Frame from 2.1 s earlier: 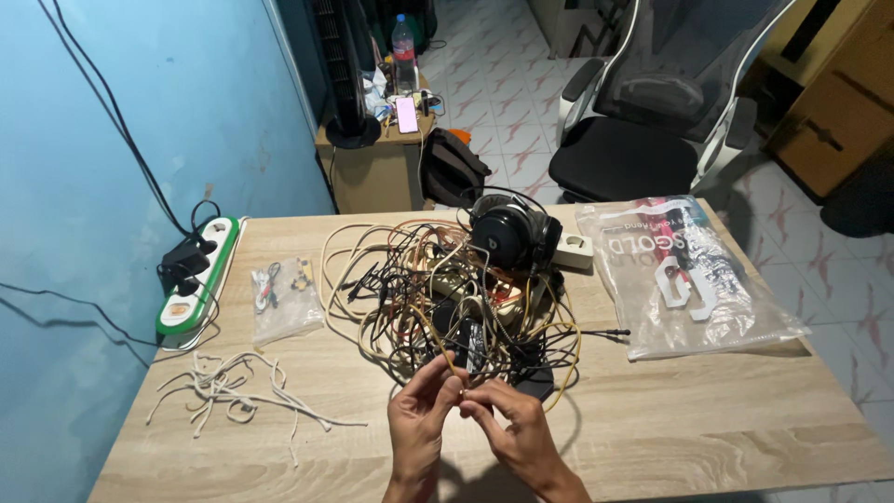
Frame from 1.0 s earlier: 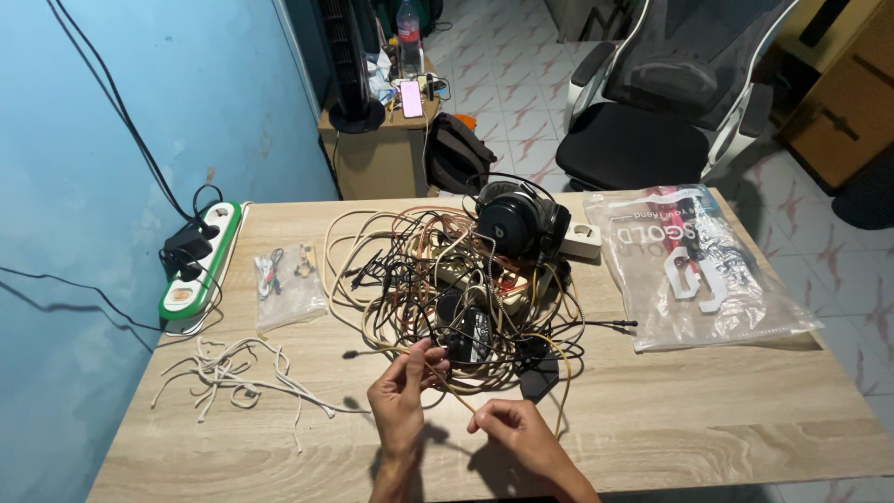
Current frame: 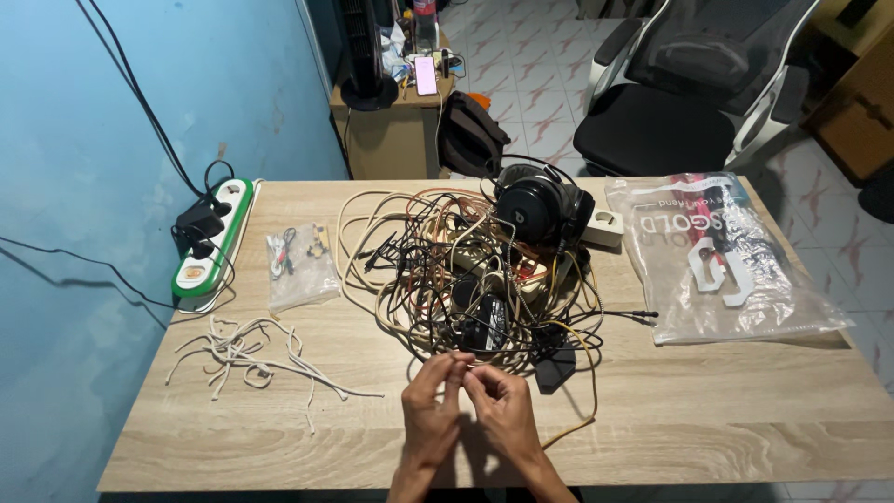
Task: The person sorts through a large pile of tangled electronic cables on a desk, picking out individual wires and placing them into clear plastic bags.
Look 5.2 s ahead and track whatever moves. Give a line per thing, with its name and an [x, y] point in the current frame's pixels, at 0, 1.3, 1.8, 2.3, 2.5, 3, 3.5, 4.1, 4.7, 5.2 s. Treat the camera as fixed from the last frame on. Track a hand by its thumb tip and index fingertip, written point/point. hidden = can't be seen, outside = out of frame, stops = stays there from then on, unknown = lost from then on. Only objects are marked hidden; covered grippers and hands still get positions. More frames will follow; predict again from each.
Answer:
yellow cable with black plugs: [595, 397] [527, 388] [529, 380] [533, 379] [529, 384] [504, 359] [502, 330] [520, 339] [584, 348] [582, 385]
left hand: [462, 371]/[468, 355] [302, 425]/[298, 441] [407, 447]/[406, 427] [408, 437]/[403, 423] [409, 432]/[406, 420] [388, 420]/[389, 406] [396, 415]/[398, 404] [398, 413]/[403, 392] [581, 370]/[579, 355] [549, 325]/[543, 298]
right hand: [465, 377]/[460, 386] [440, 436]/[438, 429] [446, 440]/[435, 425] [431, 434]/[434, 423] [427, 425]/[434, 424] [567, 329]/[573, 323] [567, 279]/[569, 274] [591, 302]/[588, 296] [583, 337]/[574, 322] [573, 339]/[564, 332]

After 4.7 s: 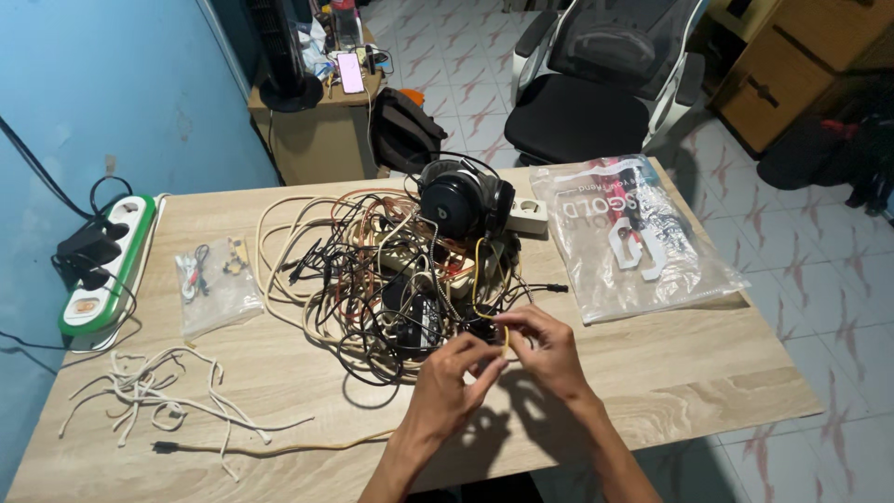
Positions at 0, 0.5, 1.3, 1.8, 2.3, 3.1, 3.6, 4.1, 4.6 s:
yellow cable with black plugs: [506, 342] [510, 378] [512, 392] [488, 399] [480, 321] [501, 367] [513, 378] [522, 390] [507, 394]
left hand: [503, 364]/[501, 350] [473, 324]/[466, 297] [472, 301]/[463, 295] [473, 335]/[466, 337] [481, 339]/[477, 330] [493, 394]/[489, 389] [495, 400]/[492, 399] [496, 403]/[493, 403] [474, 347]/[466, 323]
right hand: [505, 331]/[495, 317] [498, 334]/[490, 328] [531, 393]/[527, 389] [500, 388]/[497, 380] [491, 300]/[470, 315] [487, 310]/[467, 315] [511, 294]/[497, 304] [498, 302]/[482, 314] [516, 309]/[509, 328]

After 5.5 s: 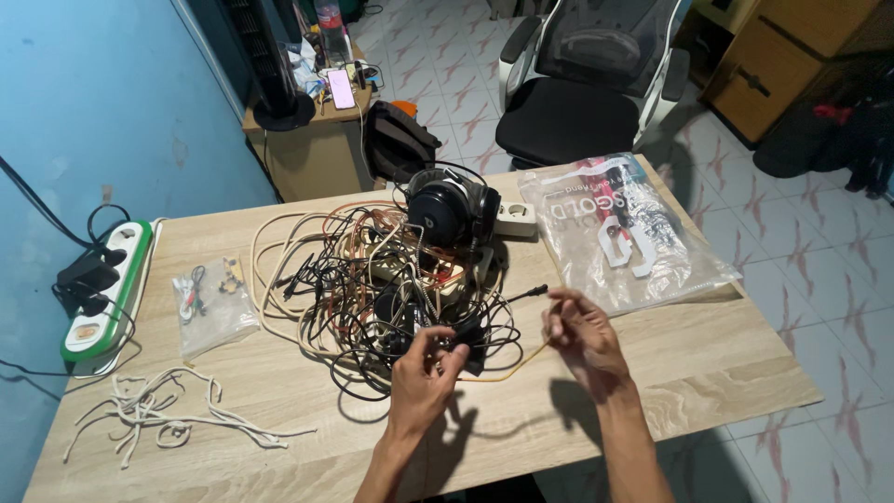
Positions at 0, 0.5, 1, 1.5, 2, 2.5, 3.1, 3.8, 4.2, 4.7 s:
yellow cable with black plugs: [503, 377] [512, 386] [485, 363] [451, 384] [475, 399] [490, 403] [512, 397] [515, 379] [514, 371] [506, 374]
left hand: [461, 350]/[454, 334] [418, 429]/[424, 438] [399, 398]/[399, 392] [407, 410]/[405, 406] [330, 438]/[330, 434] [296, 479]/[294, 463] [355, 468]/[350, 453] [332, 473]/[322, 466] [328, 470]/[321, 464] [289, 481]/[281, 475]
right hand: [568, 304]/[550, 297] [704, 302]/[700, 298] [635, 330]/[630, 338] [474, 384]/[468, 376] [487, 403]/[481, 376] [397, 445]/[395, 437] [408, 461]/[379, 440] [436, 448]/[420, 429] [433, 442]/[426, 431] [451, 426]/[456, 416]

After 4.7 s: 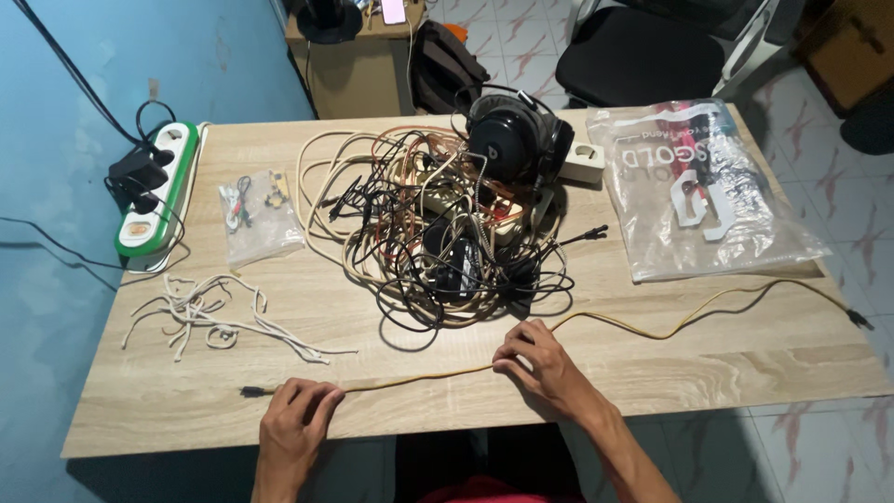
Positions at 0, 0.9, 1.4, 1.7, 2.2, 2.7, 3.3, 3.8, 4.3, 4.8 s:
yellow cable with black plugs: [559, 324] [559, 330] [514, 369] [515, 368] [534, 361] [552, 360] [558, 372] [593, 352] [603, 362] [655, 344]
left hand: [336, 397]/[329, 391] [415, 396]/[407, 386] [384, 385]/[376, 380] [386, 389]/[379, 383] [512, 385]/[515, 369] [537, 375]/[539, 363] [549, 381]/[547, 369] [578, 373]/[586, 356] [585, 371]/[586, 364] [643, 360]/[647, 351]
right hand: [497, 368]/[503, 359] [500, 378]/[508, 364] [526, 373]/[532, 362] [527, 378]/[532, 362] [573, 355]/[572, 346] [581, 371]/[573, 355] [583, 383]/[573, 363] [619, 357]/[615, 345] [678, 346]/[665, 325] [685, 341]/[687, 331]

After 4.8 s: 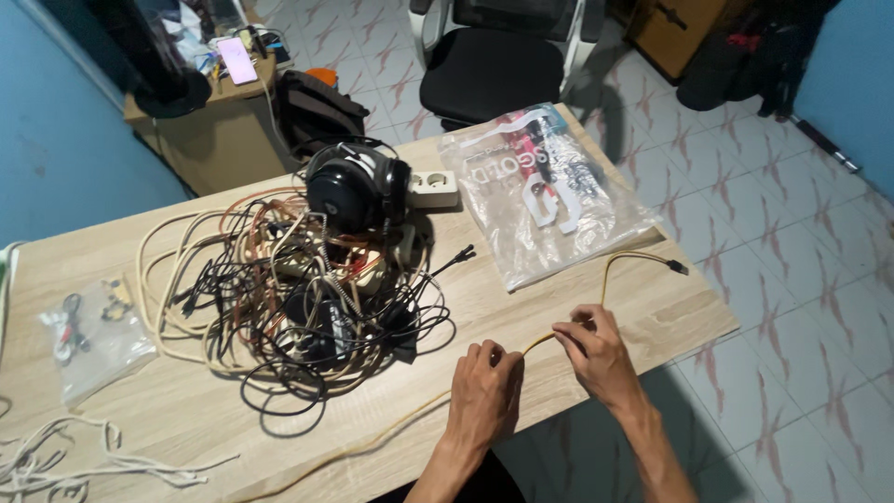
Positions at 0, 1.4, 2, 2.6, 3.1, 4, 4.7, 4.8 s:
yellow cable with black plugs: [528, 349] [530, 345] [534, 345] [531, 349] [528, 349] [532, 336] [505, 338] [547, 321]
left hand: [517, 370]/[519, 360] [518, 356]/[519, 352] [518, 356]/[518, 352] [519, 356]/[520, 354] [518, 356]/[519, 355] [522, 357]/[522, 346] [584, 368]/[579, 368] [571, 381]/[567, 379]
right hand: [556, 338]/[556, 327] [583, 306]/[613, 294] [638, 299]/[648, 291] [651, 291]/[662, 289] [658, 288]/[665, 286] [654, 305]/[653, 297] [622, 305]/[621, 322] [637, 293]/[644, 312]

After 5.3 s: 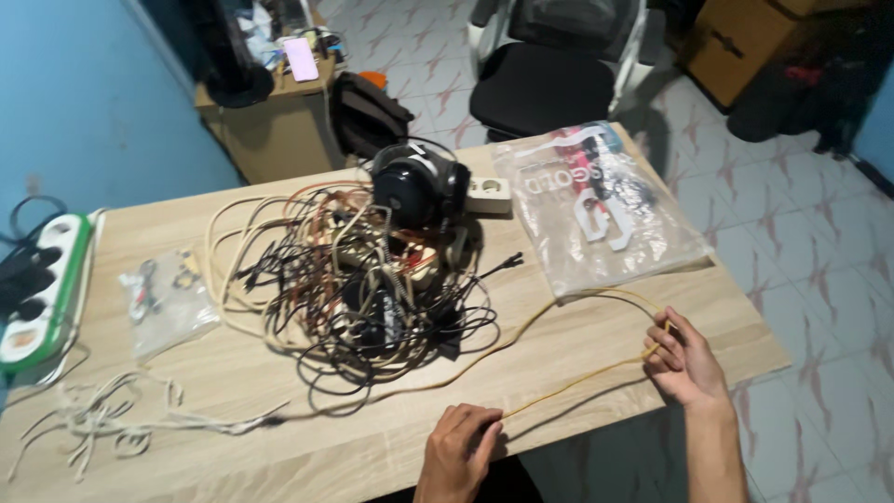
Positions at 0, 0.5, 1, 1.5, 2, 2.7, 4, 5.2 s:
yellow cable with black plugs: [629, 298] [619, 298] [614, 312] [561, 357] [518, 356] [543, 366] [522, 373] [420, 399]
left hand: [496, 424]/[498, 412] [366, 416]/[350, 386] [336, 403]/[310, 380] [331, 405]/[324, 392] [342, 414]/[339, 401] [362, 417]/[361, 404] [367, 418]/[365, 404] [365, 420]/[348, 387]
right hand: [670, 311]/[665, 321] [648, 315]/[639, 323] [639, 321]/[628, 329] [650, 322]/[643, 333] [644, 323]/[649, 291] [616, 325]/[616, 303] [583, 330]/[569, 332] [461, 396]/[425, 385]

